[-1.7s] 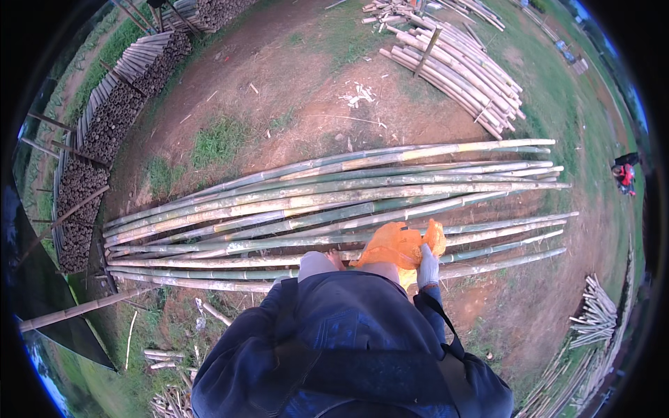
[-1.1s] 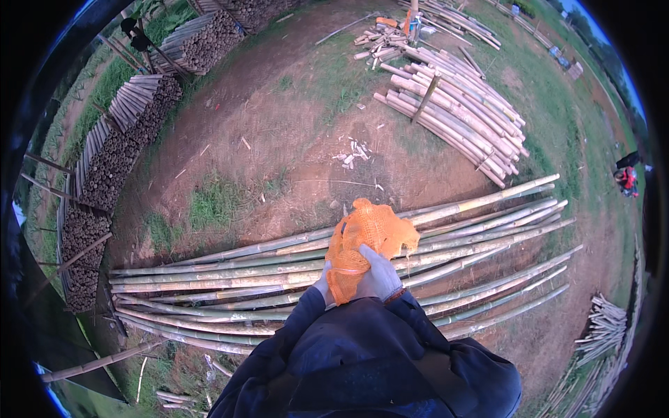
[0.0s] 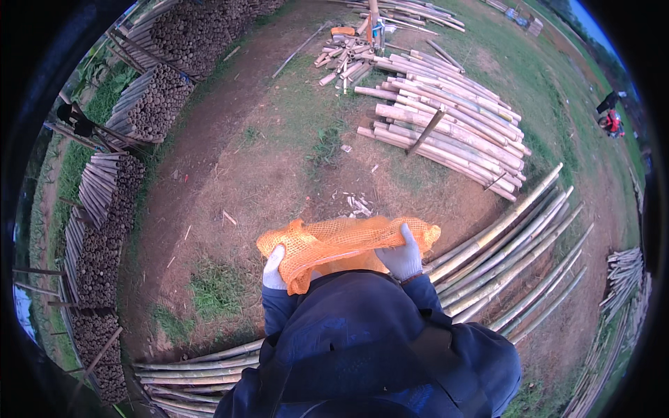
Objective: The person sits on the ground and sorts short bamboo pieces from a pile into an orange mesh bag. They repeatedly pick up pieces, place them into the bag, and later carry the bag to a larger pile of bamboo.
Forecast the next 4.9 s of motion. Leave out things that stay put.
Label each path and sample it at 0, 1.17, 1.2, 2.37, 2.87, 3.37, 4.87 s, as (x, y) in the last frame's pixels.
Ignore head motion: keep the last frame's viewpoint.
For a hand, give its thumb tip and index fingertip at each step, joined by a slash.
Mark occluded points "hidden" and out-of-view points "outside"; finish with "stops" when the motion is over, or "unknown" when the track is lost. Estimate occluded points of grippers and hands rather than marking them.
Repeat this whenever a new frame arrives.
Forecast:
orange mesh bag: (345, 240) (297, 116) (294, 115) (276, 73) (282, 89) (277, 102) (313, 98)
left hand: (276, 245)/(288, 234) (227, 117)/(232, 116) (226, 115)/(231, 114) (222, 54)/(226, 55) (246, 53)/(249, 56) (257, 65)/(263, 67) (299, 59)/(302, 59)
right hand: (402, 225)/(385, 221) (340, 71)/(336, 73) (337, 73)/(334, 75) (292, 54)/(295, 53) (276, 83)/(282, 84) (261, 65)/(268, 69) (263, 109)/(261, 115)

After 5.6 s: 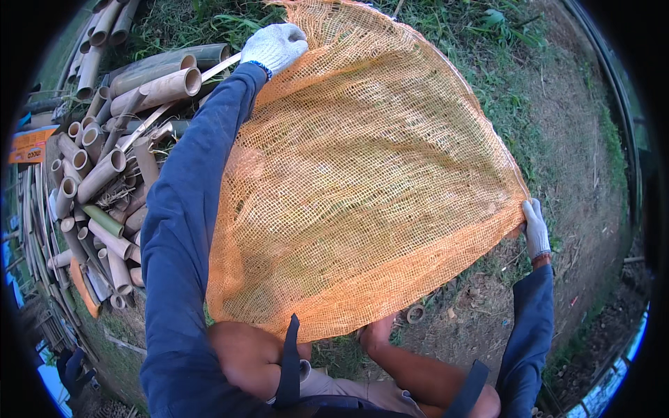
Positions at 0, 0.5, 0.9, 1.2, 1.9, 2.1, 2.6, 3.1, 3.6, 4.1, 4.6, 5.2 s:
orange mesh bag: (361, 183) (367, 195) (319, 219) (319, 219) (319, 219) (319, 219) (319, 219) (319, 219) (319, 219) (319, 219) (329, 225) (301, 244)
short flat brown bamboo slat: (146, 165) (146, 165) (152, 152) (173, 173) (173, 173) (173, 173) (173, 173) (173, 173) (173, 173) (173, 173) (173, 173) (181, 160)
grey-tan bamboo tube: (155, 92) (155, 92) (155, 92) (155, 92) (155, 92) (155, 92) (108, 169) (90, 195) outside hidden (514, 200) (398, 165)
long thin dark bamboo stick: hidden (123, 127) (123, 127) (123, 127) (123, 127) (123, 127) (128, 120) (51, 202) (205, 122) outside hidden (422, 181)
small bunch of bamboo splinters: hidden (116, 196) (119, 198) (122, 200) (128, 203) (131, 212) stops
left hand: (309, 48)/(301, 36) (388, 50)/(396, 34) (158, 148)/(131, 146) (107, 170)/(132, 179) (132, 187)/(132, 193) (140, 188)/(120, 198) (132, 158)/(118, 123) (101, 171)/(50, 176) unknown
right hand: (526, 205)/(521, 203) (552, 244)/(549, 245) (526, 170)/(530, 156) (440, 153)/(434, 126) (404, 198)/(396, 173) (385, 201)/(373, 177) (392, 217)/(382, 193) (414, 186)/(402, 152) (427, 185)/(440, 124) (568, 142)/(566, 92) unknown

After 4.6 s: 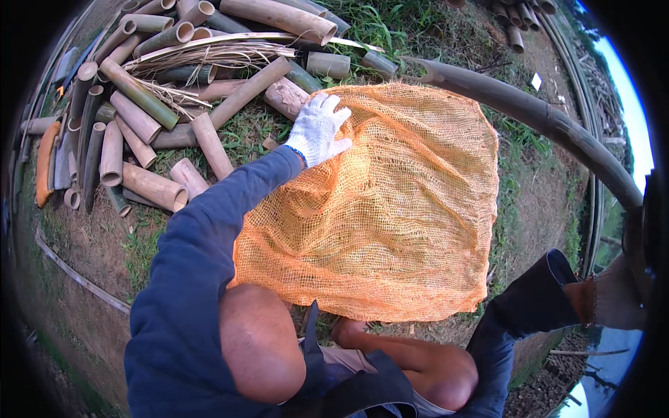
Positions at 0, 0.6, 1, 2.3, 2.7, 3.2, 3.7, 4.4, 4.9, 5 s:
short flat brown bamboo slat: (249, 94) (258, 84) (241, 35) (197, 116) (436, 196) (444, 224) (434, 222) (434, 223) hidden hidden
grey-tan bamboo tube: (529, 202) (448, 182) (413, 178) stops
long thin dark bamboo stick: (585, 141) (448, 203) (424, 116) stops
long pale bamboo slat: (277, 37) (277, 37) (272, 38) (279, 60) (500, 162) (446, 156) (441, 182) (431, 113) stops
long slim green bamboo tube: (308, 82) (308, 82) (308, 82) (308, 82) (308, 82) (308, 82) (308, 82) (272, 52) (407, 154) (427, 186)
left hand: (352, 142)/(357, 112) (264, 92)/(259, 65) (249, 47)/(250, 17) (255, 134)/(258, 103) (461, 212)/(440, 169) (429, 207)/(422, 200) (294, 64)/(281, 45) (270, 57)/(291, 42) (406, 208)/(439, 211) (418, 243)/(444, 248)
right hand: (617, 249)/(613, 222) (450, 182)/(457, 171) (434, 190)/(447, 175) (418, 198)/(418, 171) (475, 179)/(452, 162) (452, 183)/(449, 169) (431, 215)/(443, 194) (439, 206)/(450, 193) (466, 168)/(415, 165) (454, 171)/(414, 169)

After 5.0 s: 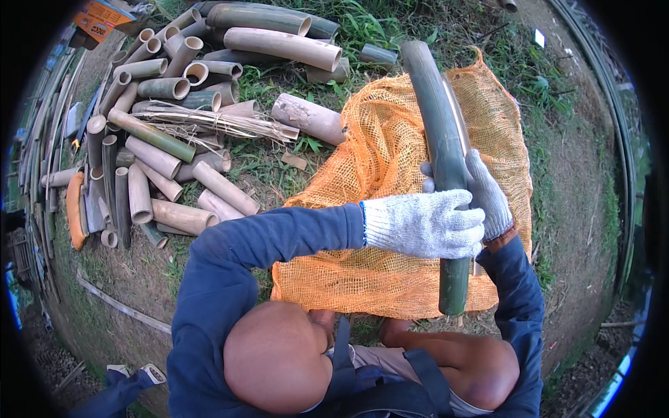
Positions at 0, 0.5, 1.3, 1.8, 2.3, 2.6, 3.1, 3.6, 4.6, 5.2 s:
long slim green bamboo tube: (450, 172) (462, 193) stops
thick pinkish bamboo tube: (309, 118) (308, 120) (287, 97) (354, 107) (437, 268) (431, 269) (435, 263) stops
tan bamboo tube: (183, 217) (183, 217) (183, 217) (183, 217) (183, 217) (167, 222) (226, 229) (454, 207) (480, 157) (479, 139)
short grey-green bamboo tube: (203, 165) (203, 165) (203, 165) (203, 165) (203, 165) (203, 165) (203, 165) (203, 165) (187, 222) (376, 231)
left hand: (448, 235)/(476, 236) (311, 137)/(329, 107) (267, 114)/(269, 83) (292, 121)/(305, 68) (381, 198)/(388, 164) (205, 184)/(172, 190) (241, 246)/(244, 216) (329, 221)/(320, 193) (200, 209)/(188, 229) (364, 272)/(357, 220)
right hand: (475, 152)/(434, 157) (455, 207)/(472, 179) (463, 198)/(472, 178) (449, 214)/(478, 163) (431, 256)/(451, 220) (429, 254)/(437, 223) (410, 246)/(416, 212) (450, 213)/(454, 187) (475, 178)/(482, 160) (390, 248)/(389, 205)

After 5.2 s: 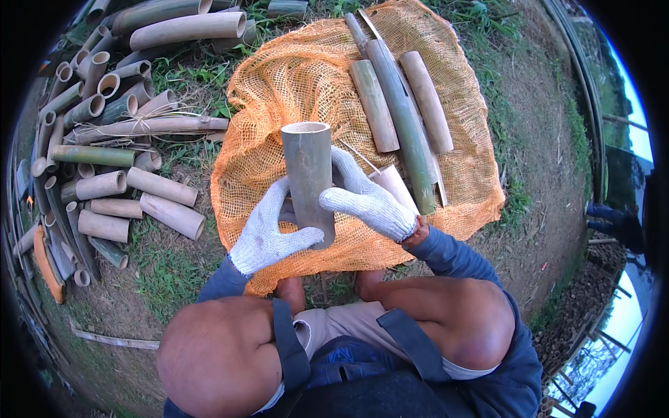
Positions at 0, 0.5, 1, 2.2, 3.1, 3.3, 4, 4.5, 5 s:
short grey-green bamboo tube: (310, 183) (427, 103) (415, 87) (419, 92) stops
bundle of thin bamboo strips: (152, 127) (152, 127) (152, 127) (288, 72) (396, 102) stops
small bunch of bamboo splinters: (130, 141) (130, 141) (130, 141) (130, 141) (133, 136) (127, 145) (385, 127) (426, 127) (426, 127)
large dark green bamboo tube: (207, 1) (207, 1) (207, 1) (207, 1) (207, 1) (207, 1) (207, 1) (207, 1) (183, 1)
left hand: (310, 230)/(291, 177) (148, 203)/(131, 209) (158, 189)/(139, 210) (305, 114)/(308, 112) (122, 144)/(118, 129) (130, 153)/(118, 141) (362, 66)/(366, 70) (258, 56)/(250, 30) (260, 6)/outside
right hand: (327, 196)/(320, 152) (427, 91)/(440, 77) (413, 105)/(421, 86) (448, 103)/(430, 73) (435, 133)/(440, 110) (442, 125)/(442, 102) (422, 123)/(420, 84) (444, 125)/(450, 106) (435, 127)/(437, 116)

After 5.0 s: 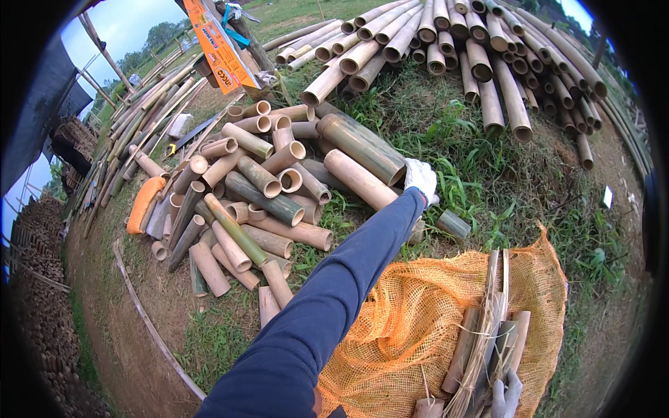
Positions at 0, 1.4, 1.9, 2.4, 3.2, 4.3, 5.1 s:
thick pinkish bamboo tube: (429, 409) (429, 409) (429, 409) (429, 409) (424, 414) outside outside
large dark green bamboo tube: (382, 146) outside (531, 387) (497, 388) (416, 369) (437, 375) (435, 373)
wide grey-green bamboo tube: (361, 148) (361, 148) (361, 148) (361, 148) (361, 148) (361, 148) (391, 149)
left hand: (435, 198)/(425, 172) outside (408, 381)/(424, 381) (391, 335)/(406, 324) (389, 362)/(409, 356) (434, 389)/(445, 392) (420, 191)/(414, 163)
right hand: (497, 383)/(507, 372) (536, 347)/(502, 327) (518, 391)/(544, 375) (481, 398)/(513, 374) outside/(438, 405) outside/(468, 410) (451, 405)/(482, 386)

